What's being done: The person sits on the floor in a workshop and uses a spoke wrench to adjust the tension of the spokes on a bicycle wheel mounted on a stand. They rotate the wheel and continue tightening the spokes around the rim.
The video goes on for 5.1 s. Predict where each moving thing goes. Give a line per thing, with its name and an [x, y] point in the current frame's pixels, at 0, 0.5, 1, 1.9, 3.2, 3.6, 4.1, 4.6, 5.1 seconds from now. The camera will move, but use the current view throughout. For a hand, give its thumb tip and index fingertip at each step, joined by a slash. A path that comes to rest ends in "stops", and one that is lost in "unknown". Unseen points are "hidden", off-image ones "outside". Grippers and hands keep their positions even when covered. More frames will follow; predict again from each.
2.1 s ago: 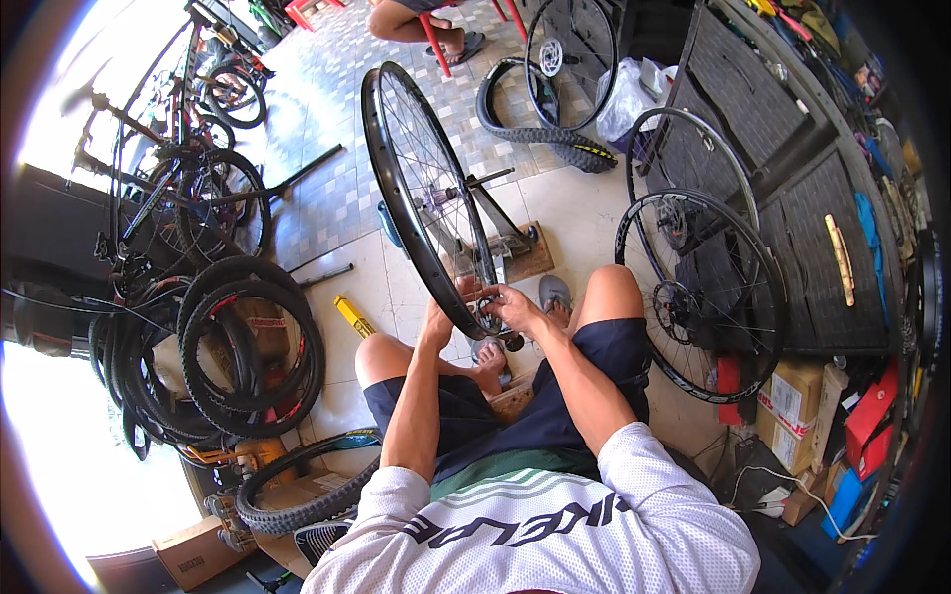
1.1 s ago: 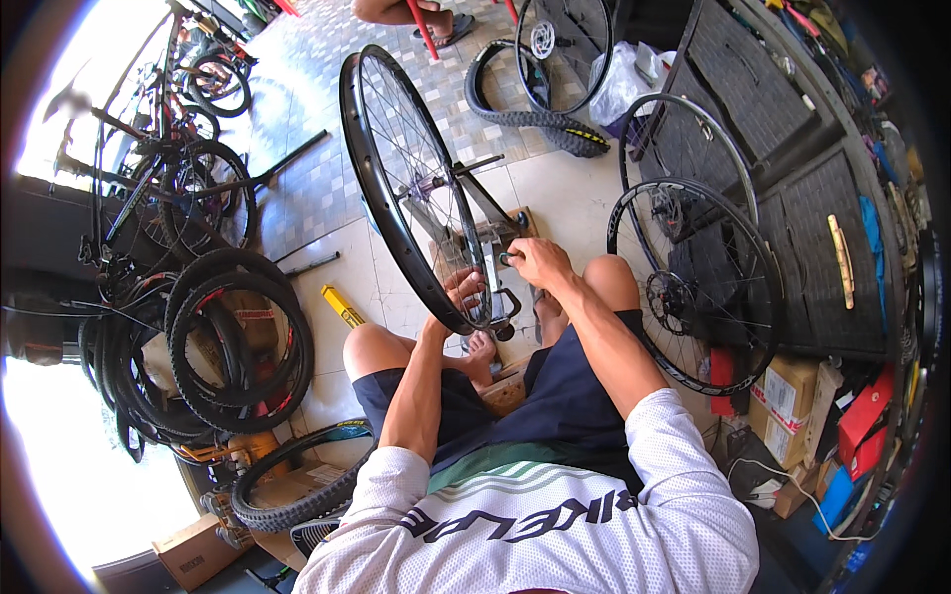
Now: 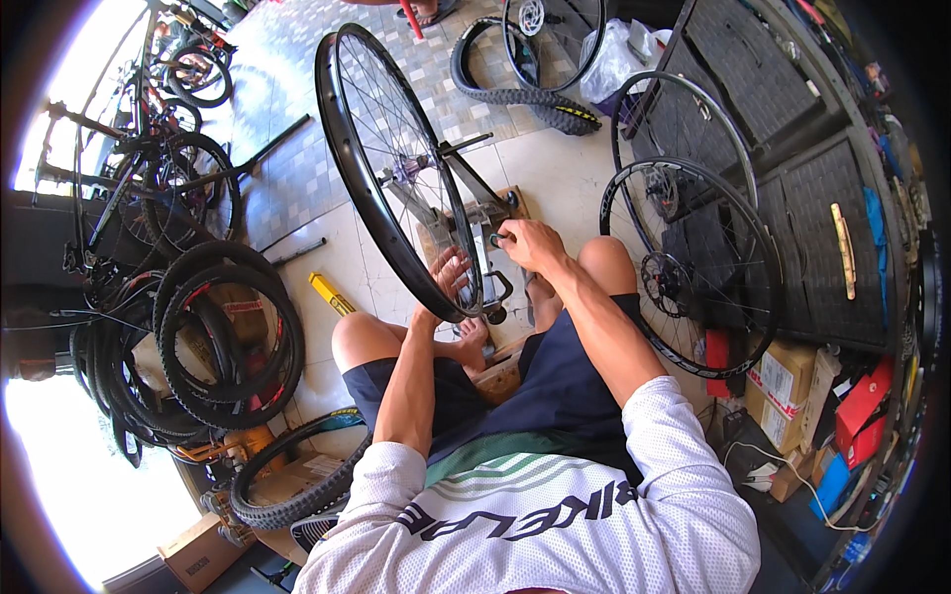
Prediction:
small spoke wrench: [496, 241] [495, 241] [493, 240] [494, 240] [478, 271] [474, 270] [462, 280] [472, 278] [475, 276]
left hand: [451, 258]/[455, 248] [454, 257]/[454, 247] [447, 247]/[452, 244] [444, 251]/[446, 247] [447, 259]/[451, 255] [453, 258]/[455, 255] [451, 262]/[454, 261] [468, 268]/[457, 284] [465, 269]/[450, 287]

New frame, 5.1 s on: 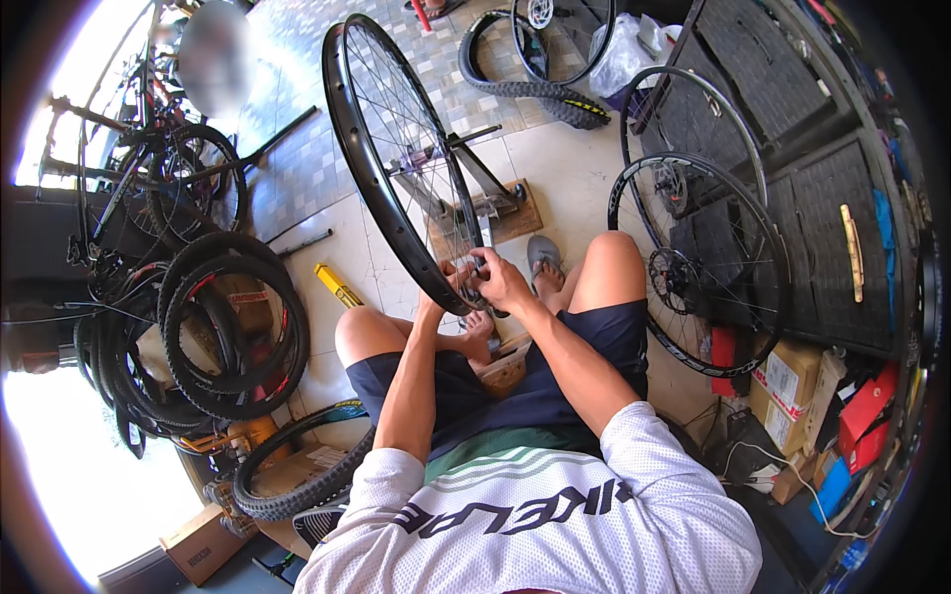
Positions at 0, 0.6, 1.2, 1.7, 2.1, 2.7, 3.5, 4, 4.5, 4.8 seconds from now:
small spoke wrench: [480, 269] [472, 272] [480, 256] [468, 276] [470, 275] [481, 271] [479, 269] [476, 276] [464, 277] [488, 249]
left hand: [469, 261]/[454, 280] [443, 251]/[446, 269] [463, 265]/[461, 269] [461, 262]/[464, 266] [469, 264]/[462, 278] [478, 263]/[459, 277] [469, 263]/[464, 276] [475, 258]/[459, 279] [448, 238]/[458, 240] [438, 239]/[458, 245]
right hand: [468, 282]/[472, 251] [471, 276]/[468, 262] [477, 265]/[488, 262] [466, 281]/[477, 276] [467, 284]/[475, 271] [469, 281]/[477, 244] [471, 280]/[471, 256] [464, 283]/[479, 273] [462, 277]/[457, 284] [485, 255]/[488, 259]

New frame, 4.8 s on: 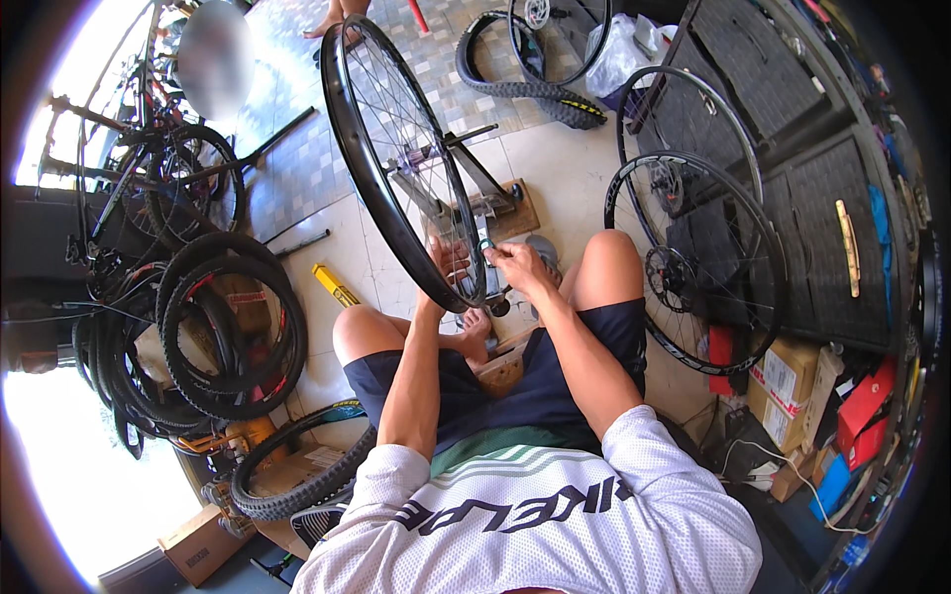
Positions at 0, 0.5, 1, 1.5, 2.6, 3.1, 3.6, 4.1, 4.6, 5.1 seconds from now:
small spoke wrench: [487, 248] [470, 272] [470, 274] [471, 270] [484, 254] [464, 274] [476, 270] stops
left hand: [439, 237]/[458, 244] [462, 254]/[459, 255] [464, 262]/[465, 271] [467, 257]/[456, 274] [460, 251]/[464, 253] [458, 257]/[458, 259] [476, 258]/[461, 273] [477, 258]/[458, 277] [461, 263]/[450, 278] [466, 259]/[453, 277]
right hand: [485, 253]/[487, 258] [471, 274]/[482, 271] [470, 280]/[475, 271] [466, 277]/[471, 244] [478, 258]/[477, 263] [467, 279]/[475, 272] [465, 279]/[470, 248] [467, 278]/[471, 243] [470, 274]/[465, 261] [469, 275]/[471, 274]

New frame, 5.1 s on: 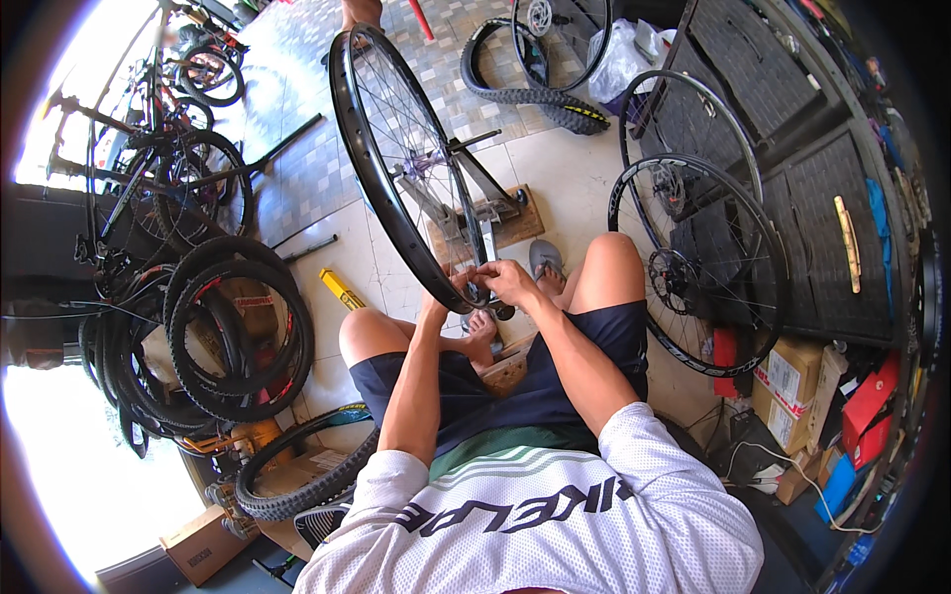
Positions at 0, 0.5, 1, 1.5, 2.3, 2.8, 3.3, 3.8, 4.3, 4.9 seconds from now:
left hand: [469, 263]/[456, 282] [466, 260]/[467, 265] [470, 270]/[468, 278] [470, 265]/[463, 281] [455, 253]/[462, 255] [460, 259]/[460, 260] [467, 270]/[463, 278] [477, 264]/[461, 279] [470, 269]/[453, 281] [446, 246]/[452, 266]
right hand: [472, 279]/[474, 278] [482, 269]/[493, 269] [472, 283]/[477, 269] [468, 284]/[471, 251] [468, 279]/[468, 286] [475, 281]/[486, 277] [471, 285]/[477, 274] [471, 286]/[483, 274] [469, 285]/[480, 277] [469, 280]/[466, 285]

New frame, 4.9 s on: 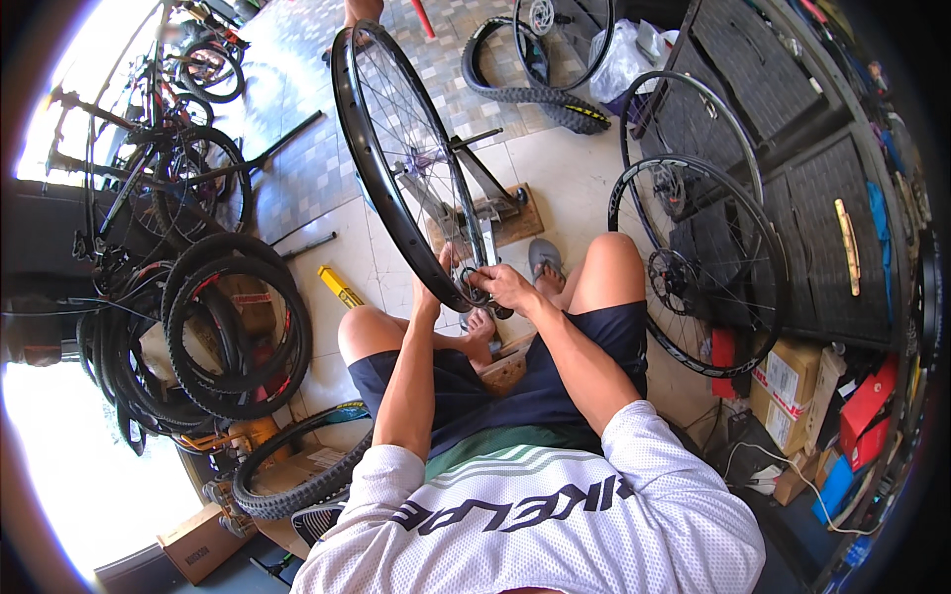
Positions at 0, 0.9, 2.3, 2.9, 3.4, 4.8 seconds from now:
small spoke wrench: [468, 276] [469, 278] [465, 279] [484, 264] [474, 274] [480, 276]
left hand: [443, 245]/[449, 265] [462, 258]/[462, 263] [449, 251]/[453, 268] [460, 259]/[461, 260] [467, 267]/[467, 273] [475, 270]/[464, 281]
right hand: [467, 279]/[464, 284] [468, 279]/[479, 276] [466, 279]/[471, 280] [478, 269]/[490, 267] [468, 284]/[476, 274] [469, 289]/[475, 260]

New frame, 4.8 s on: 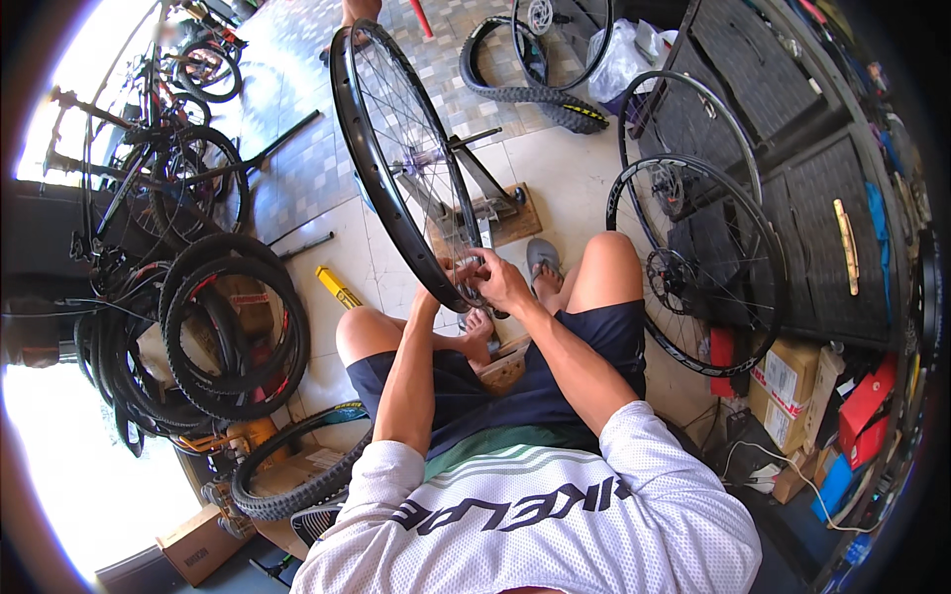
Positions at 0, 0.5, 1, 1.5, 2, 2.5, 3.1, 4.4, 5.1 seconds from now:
small spoke wrench: [478, 269] [471, 272] [483, 249] [471, 267] [476, 264] [475, 264] [467, 264] [480, 265] [477, 260]
left hand: [474, 262]/[462, 273] [472, 255]/[456, 270] [445, 242]/[444, 250] [461, 256]/[465, 265] [469, 249]/[456, 270] [472, 253]/[452, 272] [446, 243]/[453, 245] [473, 258]/[457, 272] [472, 259]/[456, 273]
right hand: [468, 282]/[474, 253] [469, 272]/[471, 272] [483, 248]/[486, 250] [469, 272]/[474, 265] stops

